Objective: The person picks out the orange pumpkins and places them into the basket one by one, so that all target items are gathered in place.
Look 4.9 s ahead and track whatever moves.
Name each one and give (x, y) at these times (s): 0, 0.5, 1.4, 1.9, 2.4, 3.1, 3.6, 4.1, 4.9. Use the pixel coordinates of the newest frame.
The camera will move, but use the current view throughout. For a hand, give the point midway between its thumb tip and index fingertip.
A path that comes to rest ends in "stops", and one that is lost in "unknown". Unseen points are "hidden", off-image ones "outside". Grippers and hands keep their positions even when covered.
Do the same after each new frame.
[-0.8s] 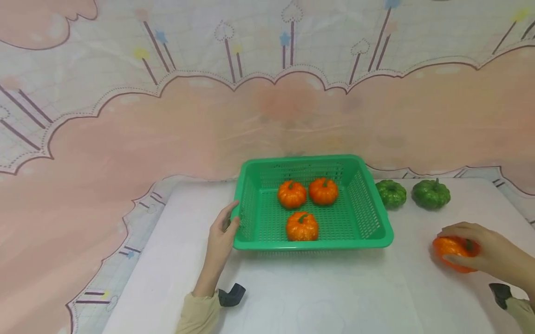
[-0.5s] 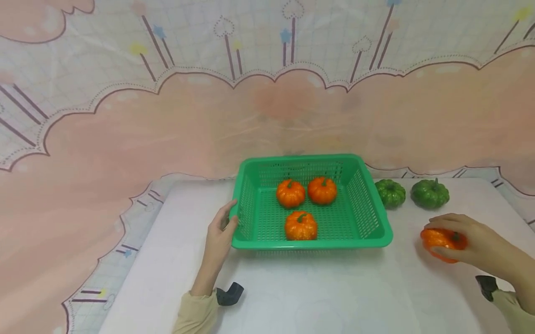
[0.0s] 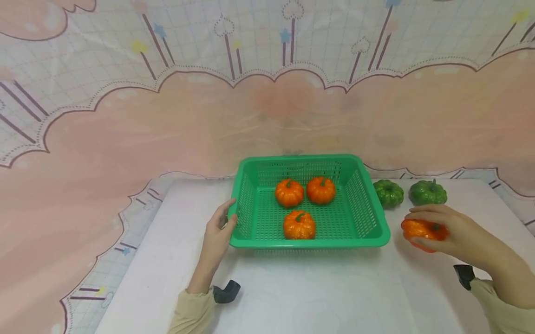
orange pumpkin: (425, 232) (415, 224) (402, 212) (392, 210) (380, 209) (363, 209) (354, 210) (347, 208) (337, 205)
right hand: (407, 232) (394, 225) (381, 214) (371, 212) (358, 209) (344, 211) (335, 211) (329, 208) (319, 203)

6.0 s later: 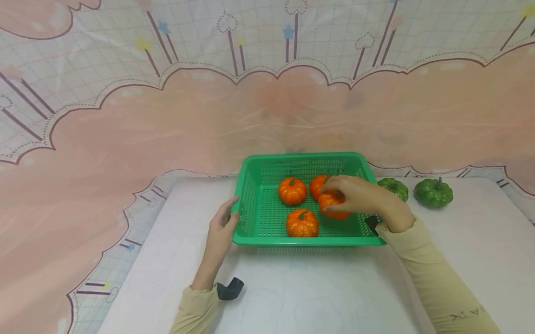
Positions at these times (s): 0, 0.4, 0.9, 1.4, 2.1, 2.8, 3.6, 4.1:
orange pumpkin: (335, 204) (335, 206) (335, 209) (335, 211) (335, 215) stops
right hand: (317, 203) (315, 205) (315, 208) (316, 211) (315, 216) stops

